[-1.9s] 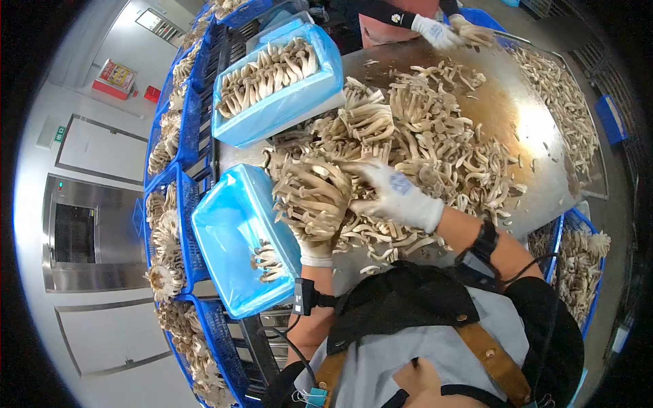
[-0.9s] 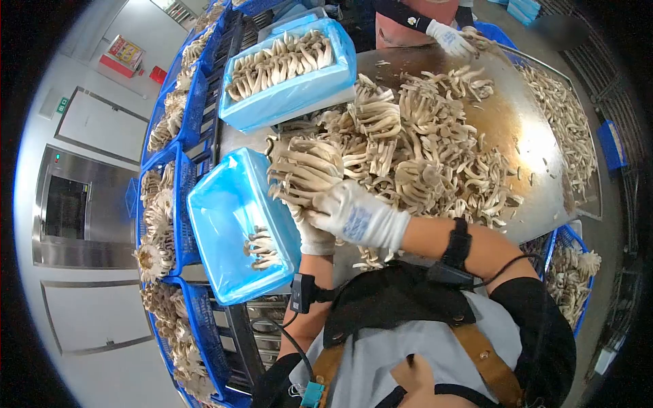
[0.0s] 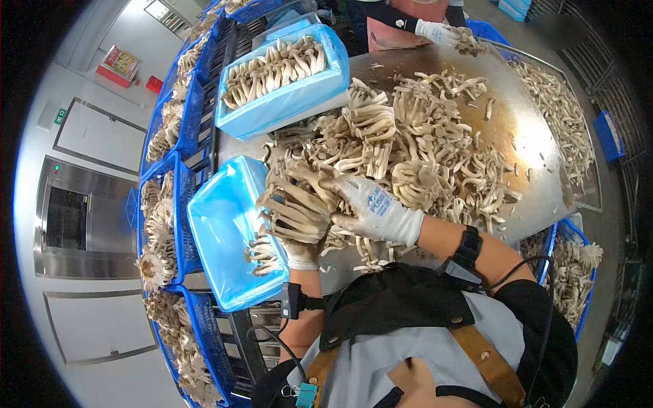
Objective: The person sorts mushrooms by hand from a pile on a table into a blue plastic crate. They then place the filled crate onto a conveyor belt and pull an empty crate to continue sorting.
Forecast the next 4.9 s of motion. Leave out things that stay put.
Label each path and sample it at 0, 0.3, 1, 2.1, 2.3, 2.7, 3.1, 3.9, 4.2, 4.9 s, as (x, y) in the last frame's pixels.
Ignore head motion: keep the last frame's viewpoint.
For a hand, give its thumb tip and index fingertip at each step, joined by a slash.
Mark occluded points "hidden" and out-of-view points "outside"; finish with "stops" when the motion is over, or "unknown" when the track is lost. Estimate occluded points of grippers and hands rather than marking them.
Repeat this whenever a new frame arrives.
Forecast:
bunch of long-stemmed mushrooms: (298, 202) (338, 172) (317, 199) (308, 206) (313, 201) (312, 197) (304, 201) (313, 200) (306, 198) (303, 200)
left hand: (300, 200)/(283, 195) (311, 181)/(322, 167) (279, 223)/(301, 190) (275, 229)/(289, 198) (290, 221)/(296, 194) (297, 221)/(310, 192) (294, 224)/(314, 203) (292, 220)/(310, 199) (304, 217)/(304, 192) (293, 213)/(302, 192)
right hand: (336, 220)/(329, 182) (348, 204)/(338, 158) (348, 201)/(343, 175) (352, 208)/(343, 187) (353, 198)/(352, 184) (322, 220)/(321, 185) (317, 242)/(313, 208) (333, 255)/(328, 243) (329, 226)/(327, 206) (333, 226)/(327, 219)

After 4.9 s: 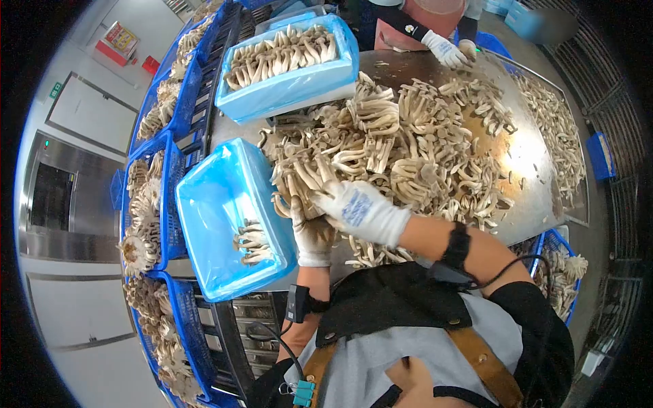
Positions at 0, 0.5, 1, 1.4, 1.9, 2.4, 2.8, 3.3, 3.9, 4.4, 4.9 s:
bunch of long-stemmed mushrooms: (305, 186) (306, 182) (327, 186) (267, 202) (236, 209) (227, 203) (201, 206) (203, 195) (246, 210) stops
large bunch of long-stemmed mushrooms: hidden hidden hidden hidden hidden hidden hidden hidden hidden (227, 241) (335, 244)
left hand: (293, 199)/(303, 179) (283, 199)/(290, 176) (341, 209)/(298, 180) (274, 232)/(258, 194) (232, 233)/(240, 210) (208, 225)/(219, 212) (198, 225)/(202, 215) (198, 213)/(206, 206) (188, 244)/(193, 236) (232, 247)/(239, 233) (340, 250)/(342, 241)
right hand: (336, 215)/(330, 208) (333, 221)/(332, 200) (321, 221)/(334, 178) (272, 237)/(277, 177) (230, 244)/(255, 183) (234, 217)/(249, 175) (198, 224)/(217, 180) (201, 214)/(214, 181) (252, 216)/(246, 207) (254, 226)/(252, 204) (376, 247)/(372, 231)

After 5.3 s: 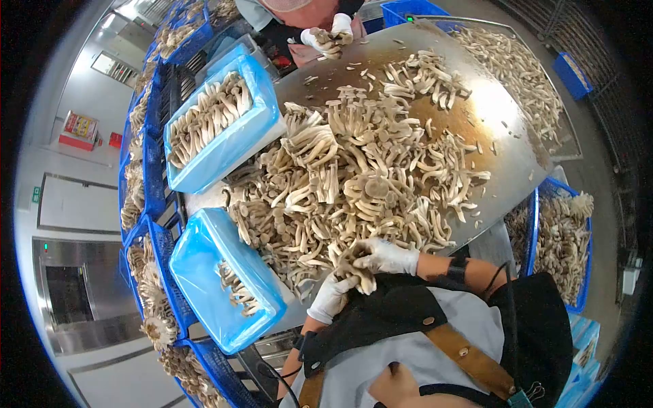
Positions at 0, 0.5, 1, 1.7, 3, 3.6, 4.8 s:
large bunch of long-stemmed mushrooms: (353, 267) (347, 260) (336, 252) (327, 244) (239, 214) (306, 169) (369, 177)
left hand: (356, 276)/(359, 265) (354, 260)/(357, 255) (346, 256)/(340, 250) (330, 247)/(325, 240) (227, 235)/(236, 221) (265, 203)/(264, 181) (305, 198)/(294, 169)
right hand: (354, 267)/(348, 256) (356, 258)/(346, 251) (347, 249)/(342, 234) (343, 194)/(341, 188) (224, 201)/(224, 200) (336, 131)/(314, 150) (420, 139)/(361, 143)

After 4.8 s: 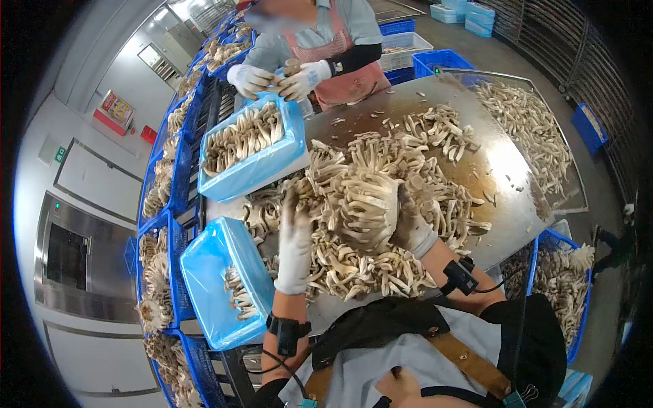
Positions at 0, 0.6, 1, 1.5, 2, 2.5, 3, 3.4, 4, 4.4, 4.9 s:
large bunch of long-stemmed mushrooms: (365, 209) (297, 223) (312, 239) (290, 245) (292, 250) (288, 250) (283, 258) (281, 255) (278, 231) (264, 226) (310, 211)
left hand: (312, 216)/(308, 194) (269, 247)/(284, 213) (339, 254)/(322, 228) (333, 251)/(318, 229) (320, 259)/(311, 243) (319, 259)/(310, 242) (319, 262)/(313, 245) (313, 259)/(307, 243) (266, 251)/(287, 225) (251, 244)/(269, 216) (260, 247)/(296, 216)
right hand: (408, 182)/(363, 182) (343, 219)/(343, 196) (344, 218)/(340, 186) (360, 246)/(357, 216) (332, 253)/(328, 228) (328, 255)/(325, 235) (329, 245)/(330, 221) (348, 247)/(345, 220) (295, 266)/(293, 244) (334, 252)/(324, 204) (357, 208)/(322, 192)

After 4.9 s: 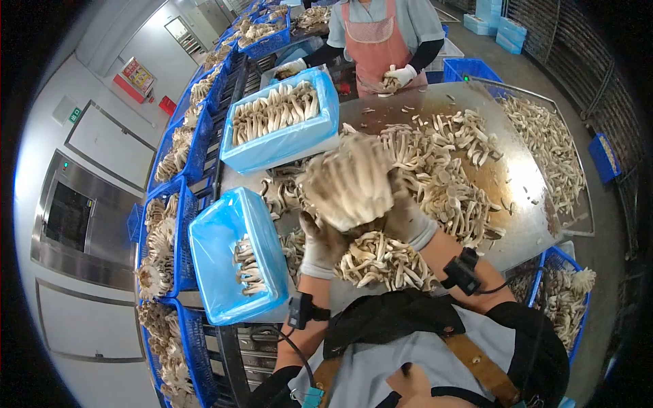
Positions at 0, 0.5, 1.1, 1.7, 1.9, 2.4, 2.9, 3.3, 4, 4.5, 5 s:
large bunch of long-stemmed mushrooms: (349, 184) (319, 199) (303, 191) (293, 188) (289, 184) (272, 198) (268, 214) (249, 230) (218, 228) (191, 236) (165, 224)
left hand: (292, 214)/(329, 189) (285, 229)/(310, 194) (275, 222)/(292, 187) (268, 217)/(288, 184) (262, 217)/(285, 182) (252, 229)/(264, 194) (246, 248)/(258, 215) (286, 241)/(258, 220) (217, 246)/(214, 222) (174, 258)/(197, 228) (162, 244)/(173, 222)
right hand: (401, 184)/(363, 167) (355, 224)/(361, 178) (327, 229)/(331, 204) (324, 228)/(320, 209) (321, 228)/(316, 217) (322, 242)/(314, 232) (303, 257)/(299, 238) (260, 246)/(260, 211) (248, 261)/(244, 236) (208, 261)/(215, 219) (165, 245)/(175, 205)

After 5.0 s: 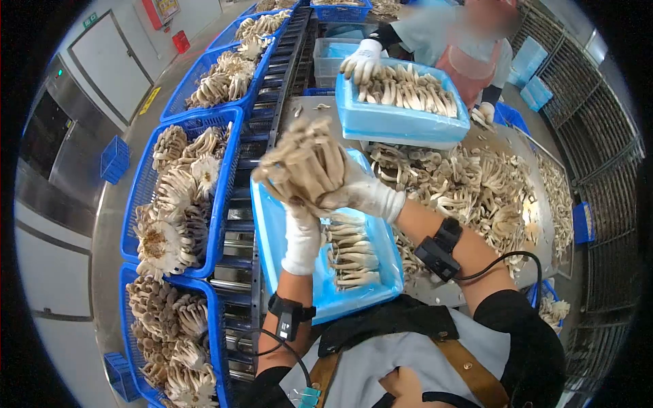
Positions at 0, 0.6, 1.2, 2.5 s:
large bunch of long-stemmed mushrooms: (302, 165) (333, 193) (339, 204) (357, 184)
left hand: (294, 200)/(290, 165) (354, 217)/(347, 209) (356, 238)/(345, 234) (352, 96)/(349, 107)
right hand: (323, 206)/(318, 140) (345, 205)/(330, 172) (352, 220)/(336, 188) (458, 90)/(461, 86)

